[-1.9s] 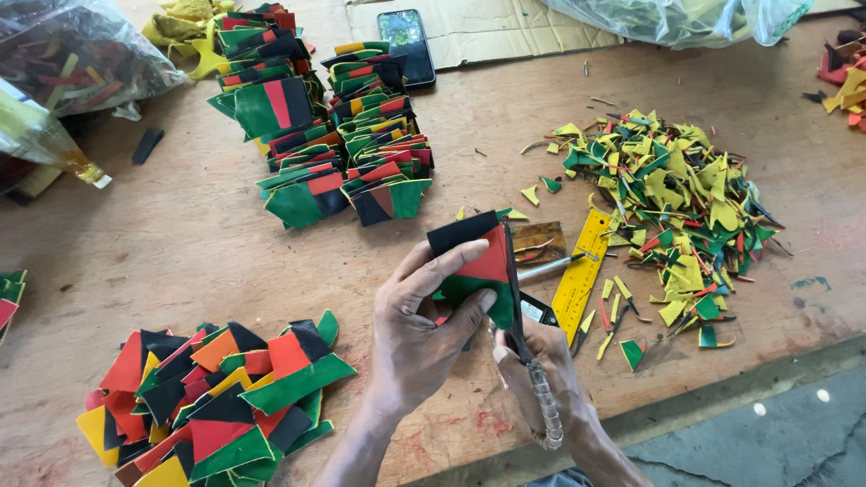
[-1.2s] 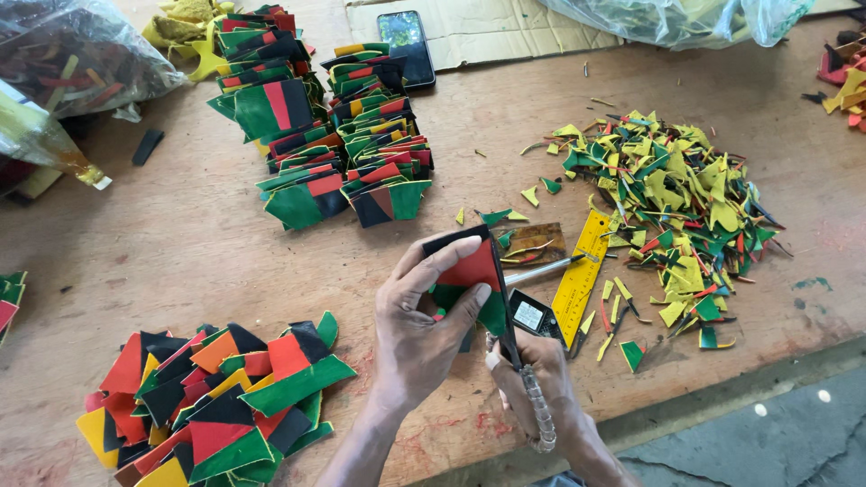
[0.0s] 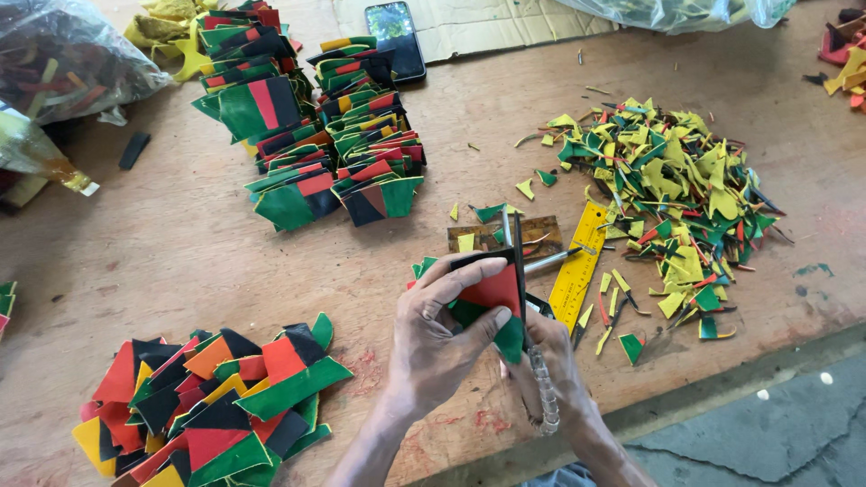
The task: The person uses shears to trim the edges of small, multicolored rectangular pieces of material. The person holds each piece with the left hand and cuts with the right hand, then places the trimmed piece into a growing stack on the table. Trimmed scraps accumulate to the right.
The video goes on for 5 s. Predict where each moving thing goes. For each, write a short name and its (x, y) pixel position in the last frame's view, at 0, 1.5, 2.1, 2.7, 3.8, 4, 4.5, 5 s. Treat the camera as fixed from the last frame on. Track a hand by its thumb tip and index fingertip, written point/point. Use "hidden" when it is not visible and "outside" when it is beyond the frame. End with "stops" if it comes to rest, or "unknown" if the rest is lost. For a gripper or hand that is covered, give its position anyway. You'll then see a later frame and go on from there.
large shears with wrapped handles: (525, 329) (511, 340) (507, 339) (512, 338) (511, 329) (515, 328) (519, 327) (510, 341)
green, bright red and black patch: (490, 288) (447, 250) (441, 251) (443, 250) (452, 251) (457, 254) (462, 256) (456, 277)
left hand: (506, 317)/(503, 262) (465, 279)/(440, 232) (467, 275)/(434, 227) (469, 278)/(440, 227) (475, 288)/(448, 232) (480, 292)/(453, 233) (484, 296)/(457, 238) (479, 292)/(462, 240)
right hand: (495, 336)/(503, 342) (487, 357)/(501, 362) (483, 356)/(500, 361) (488, 352)/(496, 359) (488, 350)/(497, 359) (485, 341)/(499, 352) (496, 341)/(504, 361) (489, 359)/(503, 370)

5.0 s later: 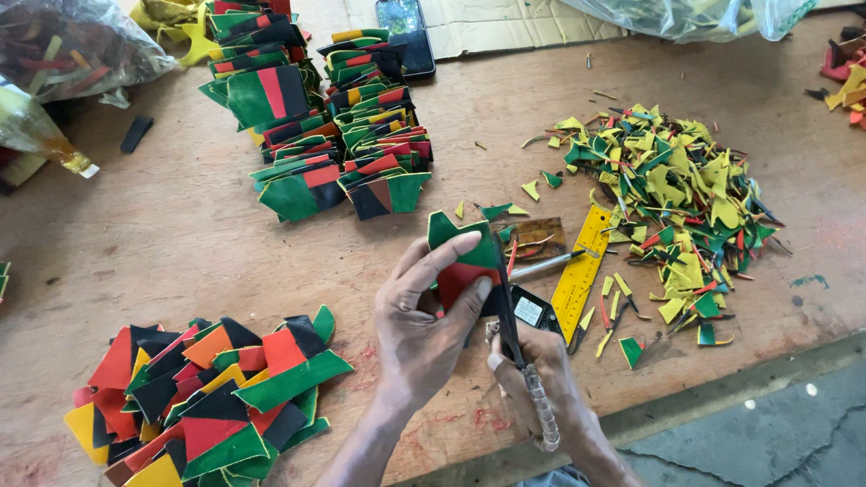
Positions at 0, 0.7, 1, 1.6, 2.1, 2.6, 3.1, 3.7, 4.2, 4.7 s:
large shears with wrapped handles: (513, 338) (515, 333) (521, 326) (551, 317) (544, 318) (537, 316) (541, 320) (535, 332) (520, 347) (505, 346)
green, bright red and black patch: (468, 271) (477, 279) (487, 283) (470, 253) (404, 200) (386, 210) stops
green, maroon and black patch: (460, 314) (460, 314) (460, 314) (460, 314) (460, 314) (460, 307) (463, 311) (465, 283) (446, 254) (434, 249)
left hand: (488, 287)/(474, 235) (499, 300)/(487, 247) (507, 306)/(500, 252) (461, 268)/(464, 209) (386, 214)/(400, 155) (448, 332)/(444, 271) (449, 321)/(445, 268) (443, 287)/(450, 278) (458, 284)/(444, 231) (460, 275)/(443, 229)
right hand: (492, 356)/(505, 367) (495, 344)/(503, 358) (495, 341)/(502, 356) (527, 337)/(527, 352) (524, 340)/(530, 361) (517, 341)/(530, 360) (522, 344)/(531, 361) (514, 357)/(521, 366) (502, 376)/(510, 376) (486, 368)/(503, 369)

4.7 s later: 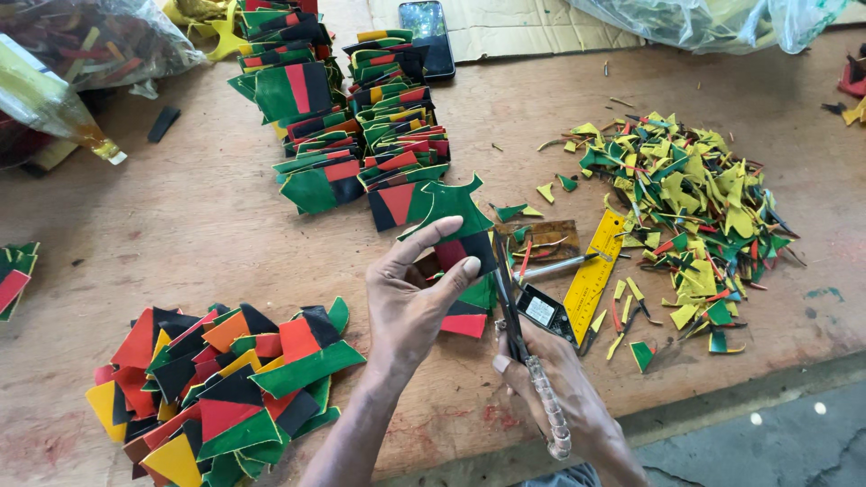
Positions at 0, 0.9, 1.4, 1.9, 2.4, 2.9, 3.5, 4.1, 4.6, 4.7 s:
green, maroon and black patch: (455, 233) (452, 231) (452, 229) (453, 228) (459, 229) (461, 231) (479, 237) (486, 251) stops
left hand: (474, 266)/(459, 221) (477, 263)/(458, 218) (475, 264)/(459, 217) (476, 265)/(459, 218) (479, 269)/(465, 219) (481, 274)/(465, 221) (497, 285)/(483, 231) (497, 286)/(488, 235) stops
right hand: (496, 359)/(512, 361) (494, 350)/(504, 354) (495, 346)/(506, 357) (498, 357)/(510, 361) (500, 346)/(510, 359) (499, 350)/(511, 361) (506, 341)/(512, 348) (499, 348)/(509, 359) (501, 335)/(507, 346) (503, 333)/(505, 346)

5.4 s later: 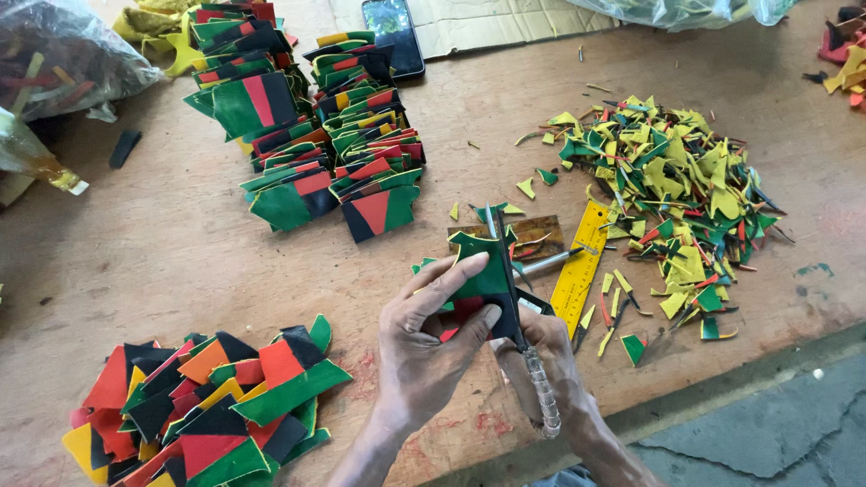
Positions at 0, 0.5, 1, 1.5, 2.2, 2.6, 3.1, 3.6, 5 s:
large shears with wrapped handles: (517, 322) (528, 318) (530, 340) (518, 357) (504, 350) (503, 351) (507, 349) (501, 348) (539, 319)
green, maroon and black patch: (479, 284) (470, 281) (445, 275) (435, 266) (445, 276) (445, 276) (446, 277) (449, 281) (380, 214)
left hand: (492, 321)/(482, 256) (471, 307)/(442, 246) (441, 290)/(403, 250) (426, 274)/(404, 248) (449, 296)/(443, 258) (450, 295)/(444, 257) (454, 298)/(447, 258) (454, 297)/(448, 262) (428, 278)/(436, 235)
right hand: (494, 336)/(489, 334) (506, 338)/(513, 354) (514, 372)/(533, 384) (497, 389)/(510, 375) (481, 372)/(502, 369) (484, 372)/(503, 366) (490, 371)/(499, 374) (491, 366)/(505, 380) (524, 345)/(526, 351)

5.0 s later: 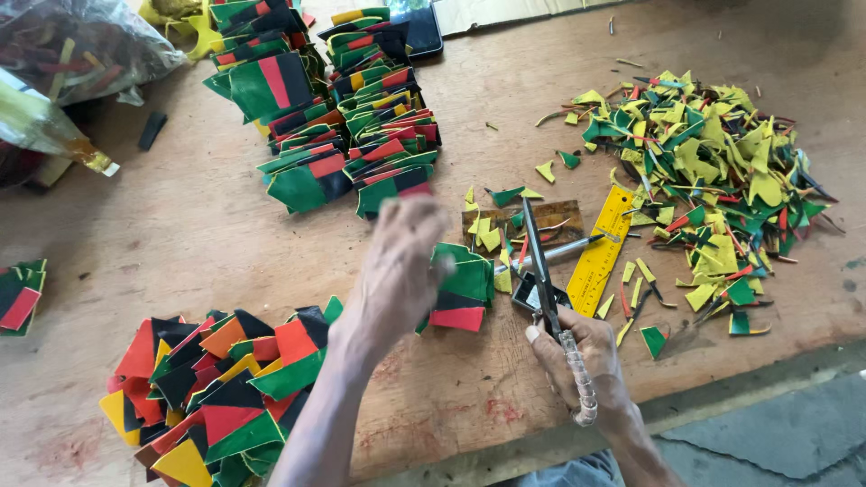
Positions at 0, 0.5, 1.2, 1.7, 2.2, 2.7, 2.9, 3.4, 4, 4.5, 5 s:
large shears with wrapped handles: (548, 306) (545, 313) (523, 333) (509, 330) (512, 329) (515, 328) (516, 328) (513, 327) (521, 324) stops
green, black and crimson rectangular patch: (461, 294) (461, 291) (439, 239) (436, 245) (439, 243) (439, 243) (439, 244) (441, 245) (442, 246) (437, 250) (454, 258)
left hand: (436, 262)/(444, 219) (452, 298)/(444, 264) (461, 268)/(439, 220) (465, 269)/(434, 216) (464, 268)/(435, 215) (465, 268)/(437, 214) (464, 269)/(438, 217) (465, 272)/(439, 217) (468, 273)/(442, 219) (464, 277)/(441, 221) (478, 288)/(454, 229)
right hand: (532, 331)/(534, 337) (528, 339)/(529, 337) (496, 360)/(509, 359) (485, 350)/(506, 350) (488, 343)/(502, 354) (497, 347)/(504, 354) (498, 348)/(503, 353) (487, 346)/(500, 348) (499, 335)/(504, 349) (499, 338)/(508, 354) (491, 341)/(502, 350)

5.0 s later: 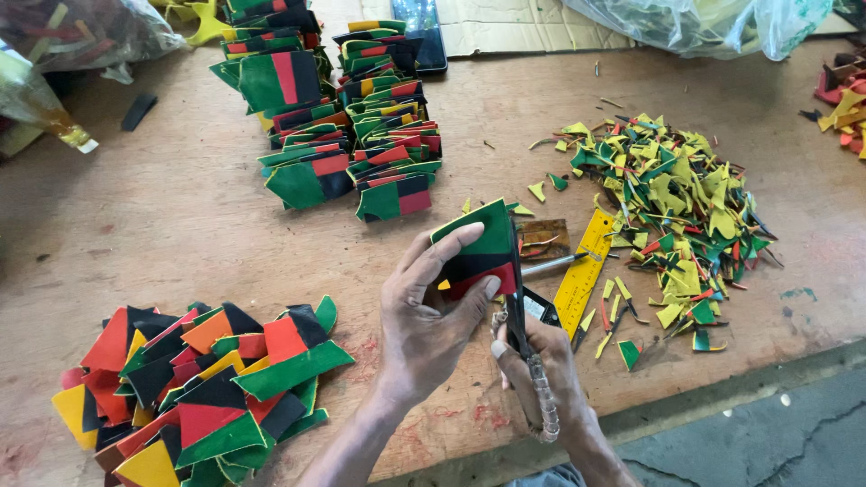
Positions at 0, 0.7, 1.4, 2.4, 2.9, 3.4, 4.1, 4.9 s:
green, black and crimson rectangular patch: (479, 252) (485, 256) (504, 272) (452, 271) (459, 247) (455, 244) (456, 241) (461, 246)
left hand: (496, 283)/(479, 225) (502, 291)/(488, 231) (518, 309)/(507, 247) (475, 278)/(460, 245) (473, 272)/(463, 232) (471, 269)/(449, 221) (472, 270)/(451, 221) (476, 276)/(460, 220)
right hand: (489, 342)/(498, 352) (500, 334)/(502, 349) (504, 327)/(505, 332) (516, 358)/(520, 354) (495, 356)/(509, 360) (488, 349)/(498, 349) stops

